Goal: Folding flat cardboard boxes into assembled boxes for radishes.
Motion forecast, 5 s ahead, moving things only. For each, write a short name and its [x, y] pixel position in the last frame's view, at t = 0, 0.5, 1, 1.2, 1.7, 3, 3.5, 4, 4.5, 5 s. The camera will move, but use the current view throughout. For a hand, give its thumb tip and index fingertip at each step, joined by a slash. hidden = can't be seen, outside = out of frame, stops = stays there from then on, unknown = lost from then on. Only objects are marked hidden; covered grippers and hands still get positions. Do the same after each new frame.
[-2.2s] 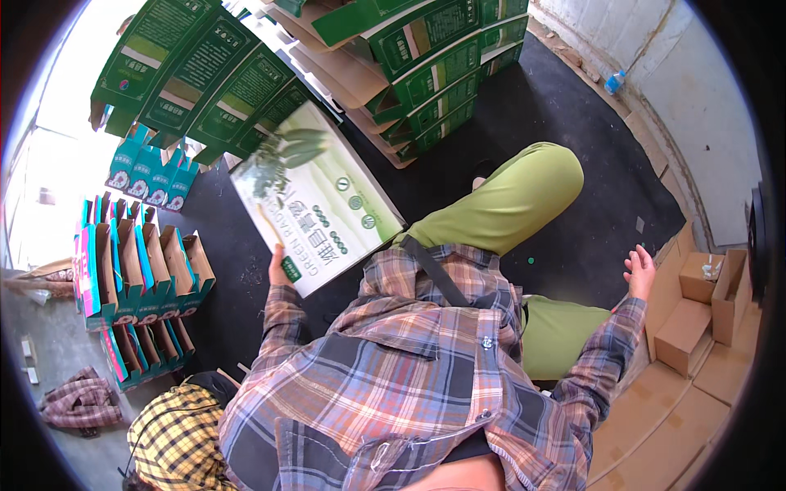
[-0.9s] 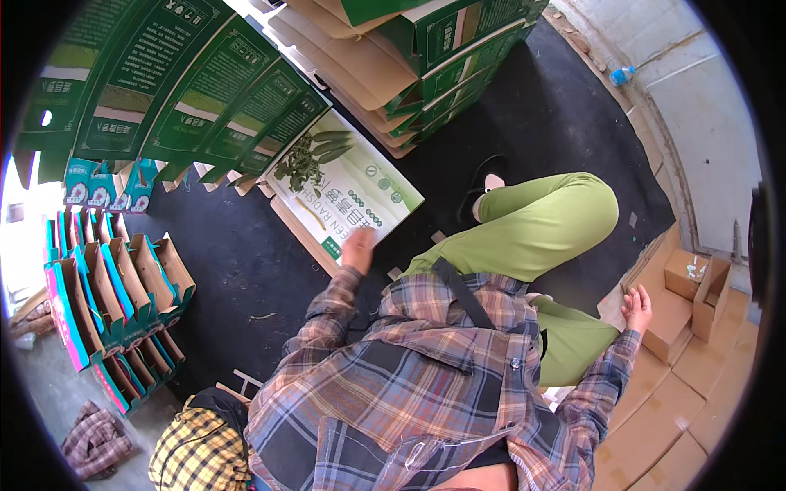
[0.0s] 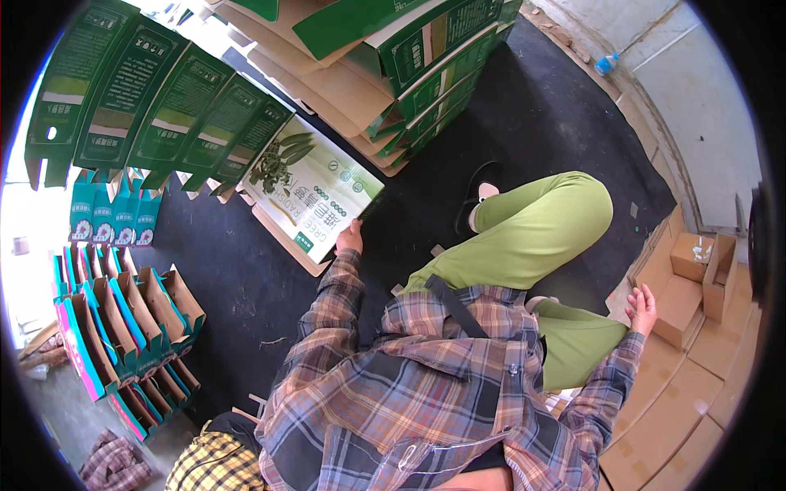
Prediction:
green and white radish box: [312, 191] [308, 177] [299, 175] [296, 174] [305, 144] stops
stack of green radish boxes: [381, 71] [381, 71] [381, 71] [381, 71] [394, 57] [340, 39] [328, 26] [325, 15] outside outside
left hand: [355, 215]/[361, 217] [347, 200]/[352, 207] [333, 194]/[340, 202] [340, 198]/[340, 203] [463, 156]/[452, 132] [410, 97]/[408, 88] [391, 84]/[386, 75] [382, 89]/[360, 72] [362, 177]/[354, 151] [430, 153]/[435, 134]
right hand: [642, 290]/[644, 282] [650, 297]/[652, 289] [650, 298]/[652, 290] [650, 294]/[651, 287] [645, 304]/[647, 298] [639, 300]/[641, 297] [639, 308]/[641, 304] [643, 311]/[645, 307] [646, 303]/[648, 299] [595, 355]/[597, 352]

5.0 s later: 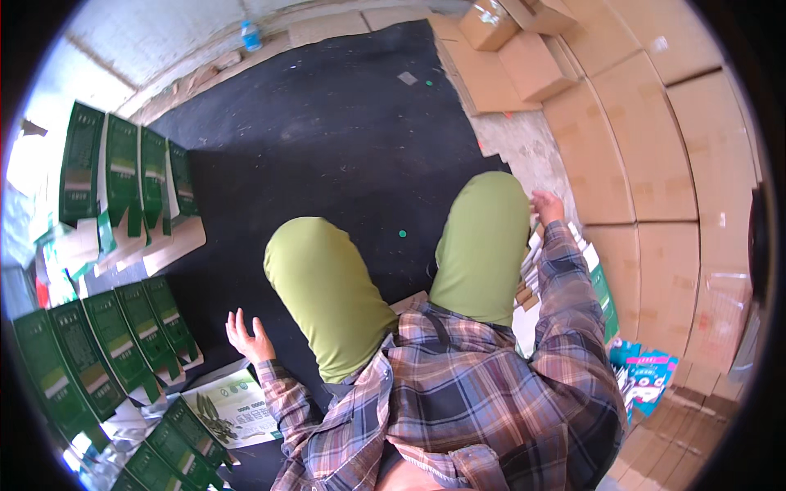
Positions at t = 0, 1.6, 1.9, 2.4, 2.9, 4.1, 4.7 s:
green and white radish box: hidden [591, 274] [509, 162] [391, 176] [386, 180] [367, 185] [376, 189]
left hand: [254, 318]/[238, 308] [341, 204]/[342, 186] [308, 189]/[284, 161] [235, 197]/[232, 187] [288, 212]/[277, 197] [247, 194]/[221, 153] [322, 233]/[298, 198]
right hand: [532, 197]/[530, 190] [595, 279]/[588, 274] [608, 221]/[590, 208] [524, 125]/[507, 140] [451, 132]/[497, 103] [482, 168]/[476, 132] [479, 165]/[479, 128]

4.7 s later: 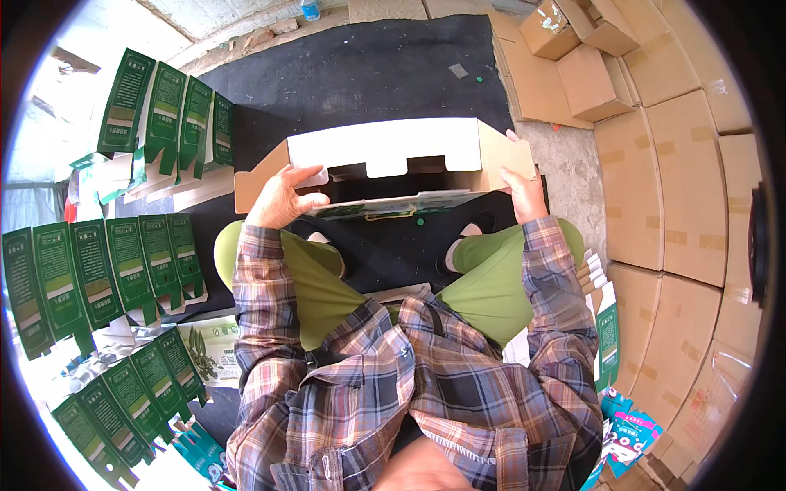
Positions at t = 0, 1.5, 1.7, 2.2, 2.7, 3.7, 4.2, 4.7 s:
green and white radish box: [391, 168] [385, 163] [385, 164] [390, 191] [389, 143] [397, 183] stops
left hand: [330, 198]/[318, 164] [356, 197]/[344, 162] [356, 201]/[345, 170] [270, 167]/[277, 168] [256, 162]/[276, 151] [323, 186]/[316, 166] [337, 203]/[326, 168] [337, 185]/[335, 176]
right hand: [500, 166]/[508, 130] [454, 192]/[449, 155] [454, 193]/[448, 163] [490, 154]/[479, 172] [513, 137]/[489, 141] [483, 171]/[479, 162] [477, 157]/[472, 156] [456, 214]/[454, 174]

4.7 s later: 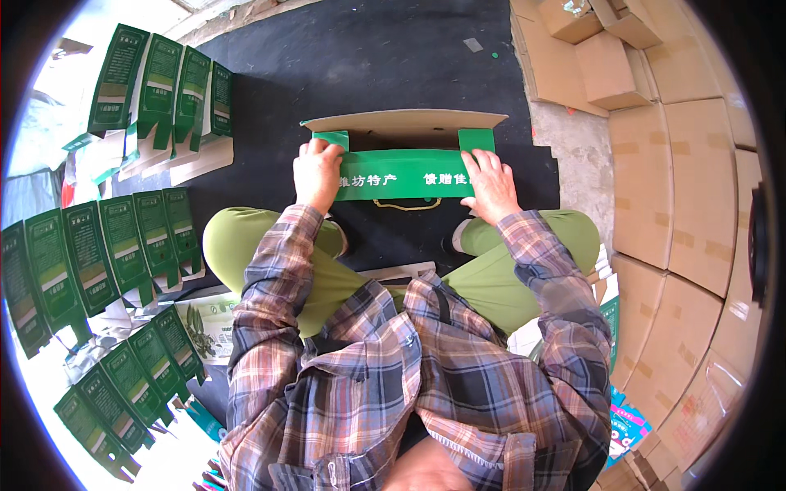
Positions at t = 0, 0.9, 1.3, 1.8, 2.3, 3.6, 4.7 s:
green and white radish box: [403, 160] [408, 160] [402, 154] [345, 101] [145, 204] [226, 214] hidden
left hand: [343, 158]/[341, 148] [366, 194]/[370, 147] [373, 193]/[381, 148] [353, 148]/[323, 106] [158, 250]/[151, 237] [230, 244]/[243, 250] [345, 129]/[348, 115]
right hand: [467, 194]/[468, 152] [469, 197]/[466, 151] [466, 191]/[463, 144] [522, 141]/[529, 110] [550, 132]/[549, 116] [586, 229]/[589, 225] [513, 347]/[507, 347]

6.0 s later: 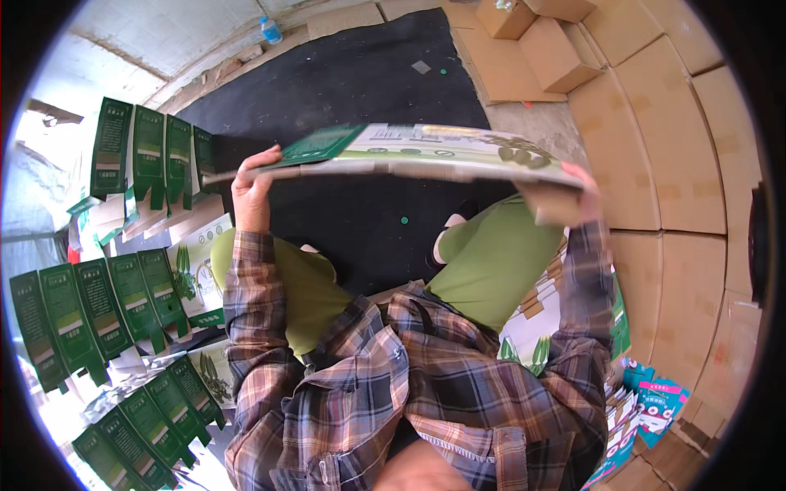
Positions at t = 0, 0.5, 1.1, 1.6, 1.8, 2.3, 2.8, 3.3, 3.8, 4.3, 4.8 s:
green and white radish box: [405, 153] [358, 159] [325, 174] [313, 175] [315, 178] [331, 195] [311, 204] [320, 195] [331, 193] [331, 198] [344, 182]
left hand: [264, 168]/[261, 152] [249, 175]/[254, 166] [234, 186]/[235, 178] [228, 197]/[194, 169] [264, 187]/[226, 144] [305, 251]/[291, 205] [281, 238]/[249, 203] [302, 231]/[272, 199] [333, 237]/[314, 204] [283, 215]/[252, 193] [245, 184]/[265, 182]
right hand: [571, 159]/[557, 170] [471, 115]/[508, 98] [476, 137]/[488, 98] [476, 160]/[468, 123] [476, 162]/[469, 125] [474, 156]/[476, 121] [432, 189]/[430, 160] [433, 171]/[428, 154] [429, 213]/[414, 172] [446, 152]/[448, 131] [465, 123]/[451, 132]

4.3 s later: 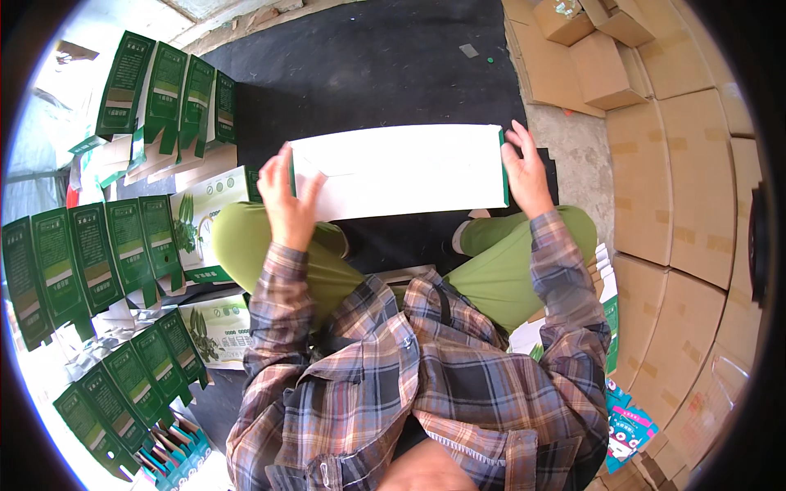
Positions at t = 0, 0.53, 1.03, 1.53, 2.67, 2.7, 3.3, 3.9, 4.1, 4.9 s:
green and white radish box: [398, 172] [402, 157] [399, 125] [409, 148] [402, 152] [402, 152] [399, 148] [405, 147] [401, 147] [383, 126]
left hand: [313, 176]/[284, 147] [276, 136]/[297, 138] [297, 156]/[305, 148] [289, 143]/[305, 152] [352, 190]/[327, 153] [351, 187]/[327, 152] [333, 174]/[329, 149] [355, 196]/[357, 152] [356, 197]/[356, 150] [382, 170]/[357, 132]
right hand: [496, 145]/[500, 125] [519, 122]/[500, 126] [496, 143]/[490, 140] [505, 145]/[498, 154] [487, 147]/[485, 135] [486, 144]/[484, 135] [474, 169]/[474, 135] [477, 176]/[469, 140] [473, 178]/[463, 139] [526, 143]/[524, 115]

